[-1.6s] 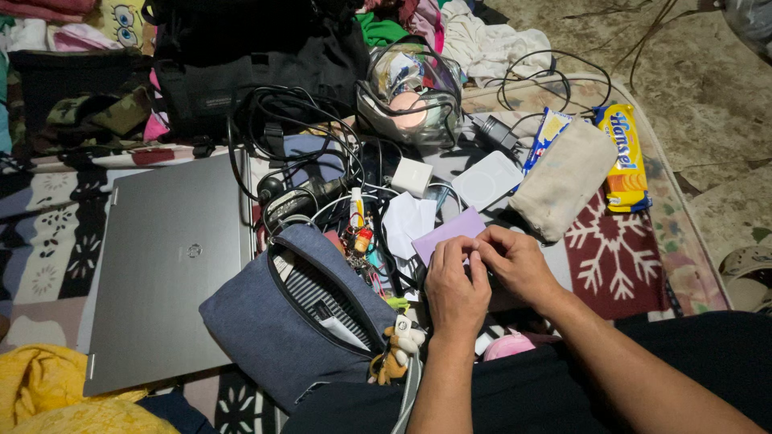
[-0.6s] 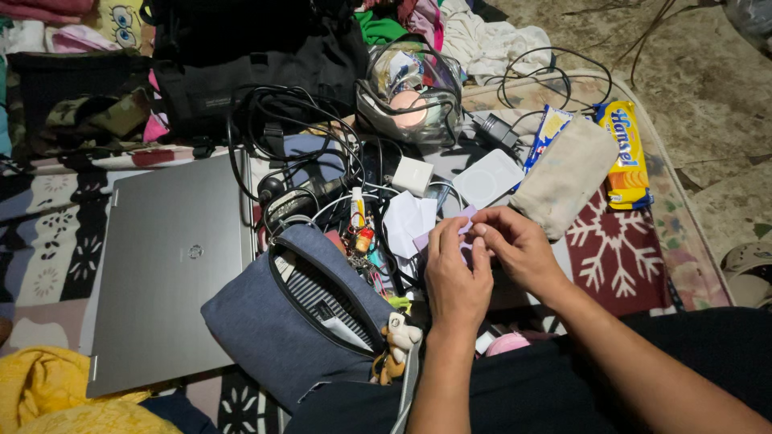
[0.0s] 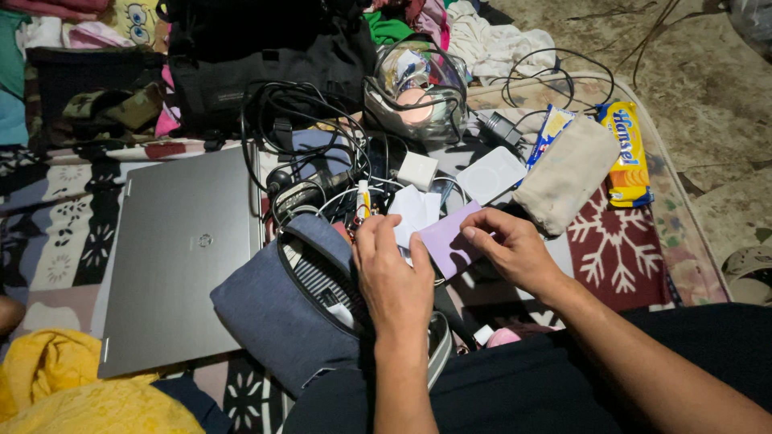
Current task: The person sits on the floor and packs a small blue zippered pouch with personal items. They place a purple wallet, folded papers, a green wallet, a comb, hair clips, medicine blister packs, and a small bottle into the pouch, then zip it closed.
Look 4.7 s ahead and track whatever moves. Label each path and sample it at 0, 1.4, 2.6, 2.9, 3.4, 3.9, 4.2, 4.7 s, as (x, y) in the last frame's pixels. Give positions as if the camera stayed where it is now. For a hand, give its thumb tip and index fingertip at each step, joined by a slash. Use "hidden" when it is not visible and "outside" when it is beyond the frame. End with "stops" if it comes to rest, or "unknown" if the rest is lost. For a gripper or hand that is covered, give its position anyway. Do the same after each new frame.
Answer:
blue zippered pouch: (297, 304) (298, 297) (329, 258) (330, 258) (325, 259) (327, 248) (321, 240) (320, 233)
left hand: (414, 237)/(396, 218) (306, 301)/(278, 260) (310, 267)/(303, 246) (341, 297)/(309, 254) (312, 282)/(292, 236) (303, 243)/(305, 213) (303, 244)/(306, 219) (299, 259)/(308, 238)
right hand: (469, 232)/(466, 234) (367, 309)/(366, 258) (406, 241)/(404, 219) (404, 244)/(404, 219) (408, 373)/(393, 339) (385, 385)/(380, 332) (373, 385)/(349, 344) (393, 345)/(390, 337)

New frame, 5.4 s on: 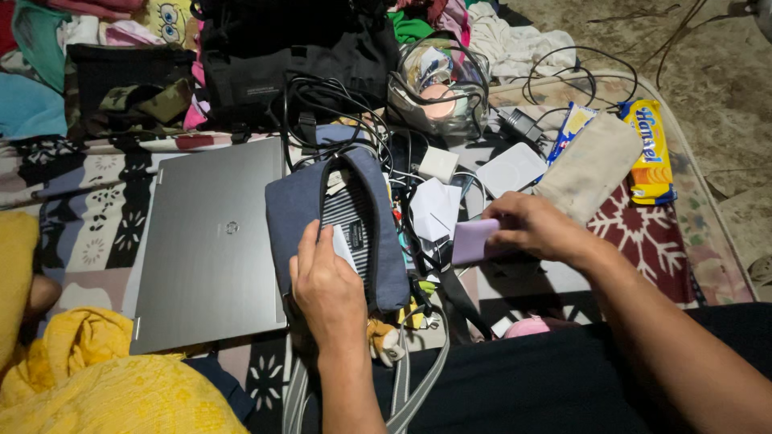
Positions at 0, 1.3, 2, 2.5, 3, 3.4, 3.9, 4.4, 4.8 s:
blue zippered pouch: (338, 229) (361, 229) (352, 228) stops
purple wallet: (482, 240) (506, 217) (436, 215) (411, 215) (395, 209) stops
left hand: (329, 252)/(327, 226) (357, 246)/(358, 217) (362, 228)/(362, 203) (357, 230)/(358, 203) (353, 233)/(350, 206) (352, 233)/(349, 204) (353, 231)/(351, 203) (356, 230)/(353, 203) (360, 234)/(363, 207)
right hand: (494, 242)/(485, 219) (530, 197)/(465, 195) (451, 202)/(436, 205) (424, 206)/(413, 200) (405, 207)/(396, 200) (401, 211)/(386, 200) stops

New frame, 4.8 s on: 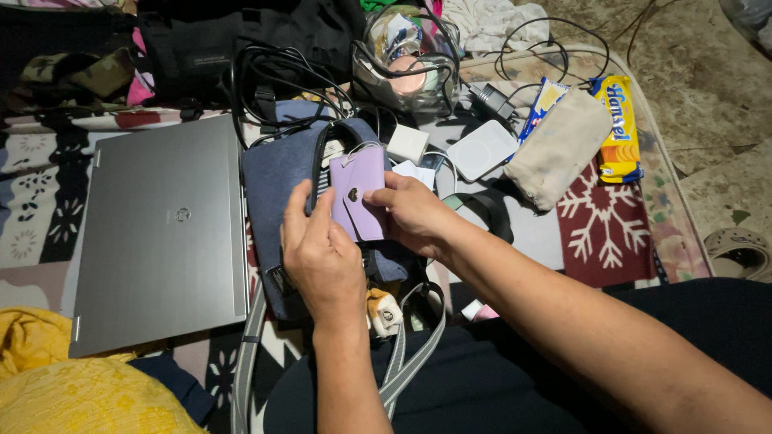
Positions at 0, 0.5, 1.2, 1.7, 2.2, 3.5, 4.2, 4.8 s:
blue zippered pouch: (317, 211) (320, 212) (318, 211) (320, 206) (331, 190) (335, 196) (340, 214) (352, 224)
purple wallet: (358, 194) (359, 193) (349, 192) (346, 195) (333, 180) (366, 208) stops
folded white papers: (414, 175) (414, 175) (414, 175) (414, 175) (414, 175) (417, 192) (476, 166) (493, 168)
left hand: (325, 218)/(327, 190) (324, 219)/(310, 183) (322, 224)/(303, 181) (312, 224)/(299, 178) (325, 225)/(312, 183) (296, 228)/(287, 182) (342, 231)/(336, 192) (460, 183)/(419, 151)
right hand: (366, 194)/(354, 184) (364, 195)/(354, 186) (358, 197)/(354, 185) (354, 196)/(355, 189) (320, 197)/(325, 164) (415, 208)/(444, 180) (490, 174)/(491, 156) (500, 181)/(496, 156)

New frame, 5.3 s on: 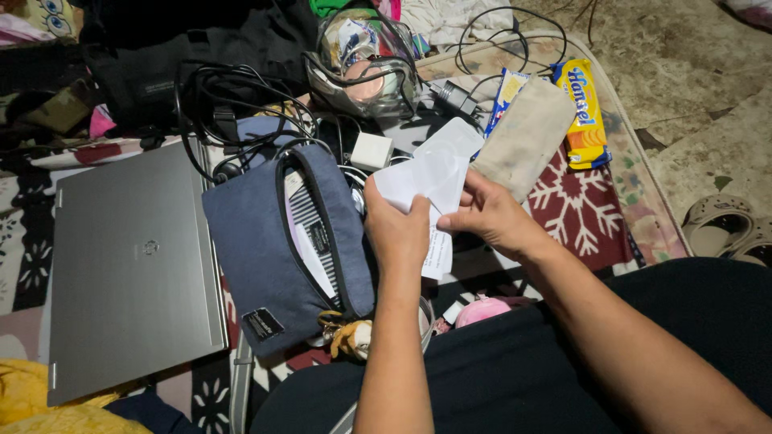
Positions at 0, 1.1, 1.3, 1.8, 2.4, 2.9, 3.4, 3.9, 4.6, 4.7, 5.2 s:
blue zippered pouch: (287, 247) (287, 247) (287, 247) (287, 247) (287, 247) (287, 247) (287, 247) (288, 245) (296, 229) stops
folded white papers: (422, 197) (455, 201) (448, 206) (446, 214) (453, 199) (437, 203) (427, 202) (399, 205) (349, 216) (348, 198) (344, 194)
left hand: (418, 197)/(384, 176) (424, 212)/(416, 187) (422, 205)/(410, 181) (417, 196)/(420, 195) (427, 186)/(436, 195) (430, 210)/(405, 191) (386, 175)/(402, 182) (304, 266)/(286, 229) (292, 266)/(265, 217) (301, 263)/(271, 211) (344, 248)/(297, 193)
right hand: (442, 223)/(434, 172) (474, 187)/(462, 183) (468, 193)/(459, 197) (460, 202)/(455, 205) (469, 187)/(465, 186) (443, 208)/(450, 181) (425, 194)/(429, 181) (404, 202)/(422, 144) (351, 227)/(339, 191) (354, 221)/(349, 175) (358, 237)/(346, 181)

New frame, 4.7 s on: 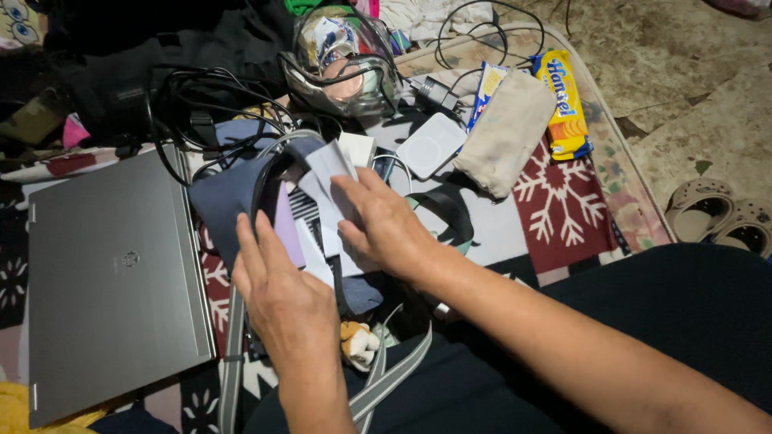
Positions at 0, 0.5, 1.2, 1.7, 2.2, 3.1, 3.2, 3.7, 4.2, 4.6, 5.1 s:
blue zippered pouch: (286, 235) (285, 235) (285, 226) (300, 217) (284, 217) (273, 230) (273, 230) (290, 225) (306, 227) (308, 232) (299, 224)
folded white papers: (334, 203) (330, 198) (316, 193) (296, 211) (267, 271) stops
black-framed eyeglasses: hidden hidden hidden hidden hidden (359, 224) (359, 225) (382, 198) (438, 166) (392, 231) (297, 240)
left hand: (291, 269)/(257, 217) (335, 252)/(284, 198) (313, 253)/(267, 192) (312, 248)/(265, 184) (276, 253)/(216, 190) (243, 276)/(182, 215) (240, 278)/(179, 217) (265, 269)/(212, 202) (276, 273)/(247, 203) (272, 277)/(243, 204) (290, 276)/(257, 203)
right hand: (344, 225)/(337, 178) (349, 240)/(334, 184) (326, 236)/(320, 178) (306, 242)/(291, 213) (321, 238)/(311, 219) (350, 238)/(361, 215) (343, 241)/(359, 219) (398, 200)/(400, 195) (445, 168)/(432, 173) (393, 204)/(375, 217) (300, 256)/(316, 258)

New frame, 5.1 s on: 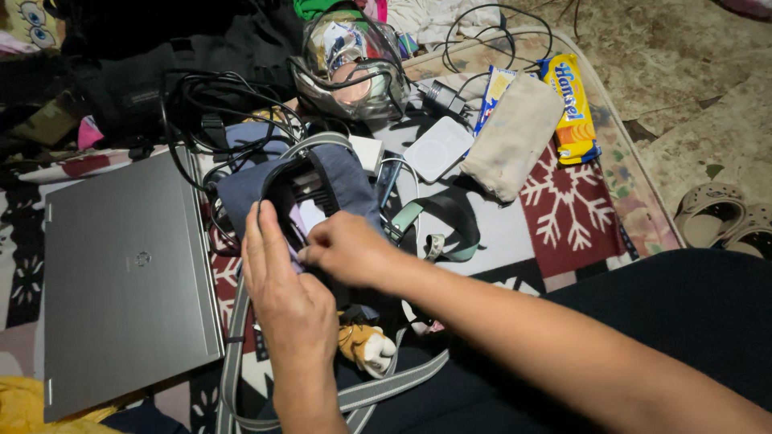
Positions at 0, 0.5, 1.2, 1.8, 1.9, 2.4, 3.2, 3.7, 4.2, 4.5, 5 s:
blue zippered pouch: (302, 223) (299, 227) (273, 232) (257, 236) (253, 235) (276, 233) (298, 244) stops
black-framed eyeglasses: (298, 239) (287, 255) (224, 263) (224, 263) (224, 263) (224, 263) hidden hidden hidden hidden hidden
ID card holder with green lanyard: hidden hidden hidden (344, 206) (345, 204) (395, 201) (471, 108) (479, 109) (432, 176) (417, 190) (400, 169)
left hand: (292, 275)/(260, 202) (284, 277)/(251, 204) (229, 282)/(186, 212) (206, 283)/(162, 211) (205, 286)/(160, 214) (224, 282)/(184, 207) (366, 237)/(334, 192) (459, 205)/(440, 208) (392, 169)/(411, 158) (379, 180)/(413, 164) (388, 164)/(405, 151)
right hand: (303, 255)/(319, 258) (306, 270)/(307, 263) (375, 192)/(371, 188) (348, 220)/(354, 196) (346, 228)/(356, 208) (410, 186)/(405, 177) (502, 92)/(493, 94) (522, 96)/(514, 79) (471, 186)/(468, 182) (462, 205)/(443, 203) (449, 199)/(427, 178)

